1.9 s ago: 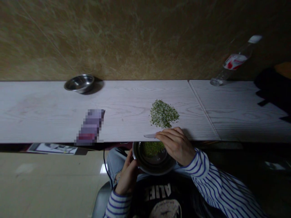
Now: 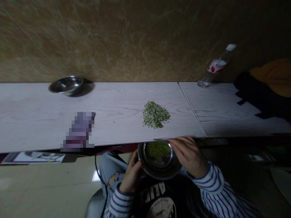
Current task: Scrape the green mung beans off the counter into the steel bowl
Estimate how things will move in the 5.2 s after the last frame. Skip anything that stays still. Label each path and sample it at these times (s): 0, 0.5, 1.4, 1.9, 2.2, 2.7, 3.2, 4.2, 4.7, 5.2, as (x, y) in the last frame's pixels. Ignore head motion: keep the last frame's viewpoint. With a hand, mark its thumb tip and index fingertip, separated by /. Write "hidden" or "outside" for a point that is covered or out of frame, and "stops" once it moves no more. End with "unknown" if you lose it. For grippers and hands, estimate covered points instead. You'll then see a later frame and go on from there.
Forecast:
steel bowl with mung beans: (160, 159) (157, 164) (164, 165) (167, 159) (164, 154) (161, 152) (157, 150) (158, 151) stops
clear plastic scraper: (163, 140) (180, 136) (177, 110) (178, 108) (178, 112) (174, 112) (157, 126) (157, 111) (162, 109) (179, 111)
left hand: (146, 162)/(143, 148) (141, 168)/(138, 155) (151, 172)/(146, 157) (156, 164)/(151, 151) (152, 158)/(148, 146) (148, 153)/(145, 145) (144, 150)/(140, 142) (144, 152)/(141, 143) stops
right hand: (173, 143)/(166, 140) (189, 144)/(187, 136) (186, 111)/(181, 106) (184, 107)/(183, 101) (181, 110)/(181, 103) (178, 113)/(175, 108) (164, 125)/(159, 122) (162, 110)/(157, 107) (168, 109)/(165, 106) (180, 110)/(180, 107)

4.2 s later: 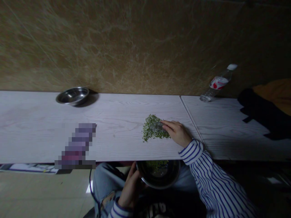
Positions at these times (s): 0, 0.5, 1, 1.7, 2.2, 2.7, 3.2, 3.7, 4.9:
clear plastic scraper: (158, 127) (163, 125) (181, 127) (176, 136) (176, 136) (171, 138) (169, 135) (170, 138) (179, 148)
right hand: (164, 126)/(159, 122) (170, 126)/(166, 121) (182, 127)/(182, 123) (179, 137)/(178, 133) (180, 137)/(178, 132) (176, 138)/(172, 134) (175, 136)/(170, 132) (177, 139)/(172, 135) (187, 150)/(182, 145)

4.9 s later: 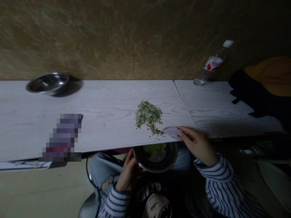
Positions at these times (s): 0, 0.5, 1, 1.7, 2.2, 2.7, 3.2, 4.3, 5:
clear plastic scraper: (172, 131) (170, 132) (168, 134) (165, 135) (162, 136) (160, 138) (165, 134) (164, 132) (163, 131)
right hand: (180, 132)/(175, 128) (178, 133)/(173, 129) (176, 134)/(171, 130) (173, 135)/(169, 131) (171, 135)/(165, 131) (168, 138)/(162, 135) (173, 135)/(168, 131) (171, 132)/(167, 128) (170, 131)/(166, 127)

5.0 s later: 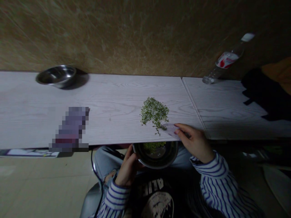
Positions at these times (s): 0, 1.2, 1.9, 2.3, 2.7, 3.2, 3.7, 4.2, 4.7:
steel bowl with mung beans: (156, 152) (155, 152) (155, 153) (154, 152) (153, 152) (153, 152) (150, 153) (150, 155) (152, 158)
clear plastic scraper: (169, 129) (168, 129) (168, 128) (165, 129) (167, 126) (166, 126) (162, 127) (158, 126) (160, 131)
left hand: (140, 155)/(139, 143) (139, 155)/(138, 143) (139, 156)/(138, 144) (139, 155)/(138, 143) (139, 155)/(137, 143) (139, 155)/(137, 145) (135, 156)/(133, 144) (134, 158)/(133, 145) (134, 160)/(135, 146)
right hand: (177, 130)/(172, 125) (176, 130)/(171, 126) (176, 129)/(171, 124) (173, 129)/(169, 125) (174, 127)/(170, 122) (173, 127)/(169, 122) (169, 125)/(164, 122) (165, 125)/(159, 123) (169, 129)/(163, 126)

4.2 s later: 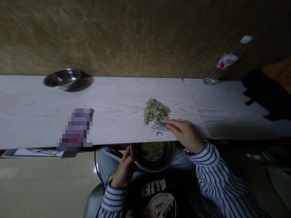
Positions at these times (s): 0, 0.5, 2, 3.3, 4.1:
steel bowl with mung beans: (152, 154) (154, 157) (159, 165) (160, 162) (161, 163)
clear plastic scraper: (160, 127) (162, 131) (185, 128) (171, 113) (170, 123)
left hand: (137, 158)/(136, 145) (137, 160)/(138, 146) (142, 165)/(141, 151) (143, 163)/(143, 149) (144, 163)/(144, 150)
right hand: (167, 125)/(162, 123) (171, 129)/(165, 126) (193, 130)/(188, 124) (176, 112)/(172, 109) (177, 121)/(172, 118)

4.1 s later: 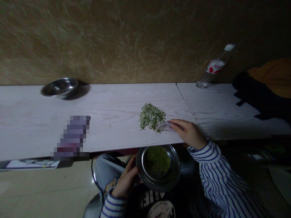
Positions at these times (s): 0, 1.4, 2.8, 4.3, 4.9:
clear plastic scraper: (165, 127) (173, 127) (169, 129) (166, 132) (165, 132)
right hand: (172, 125)/(167, 122) (179, 126)/(175, 123) (177, 129)/(172, 125) (174, 131)/(169, 128) (173, 131)/(168, 128)

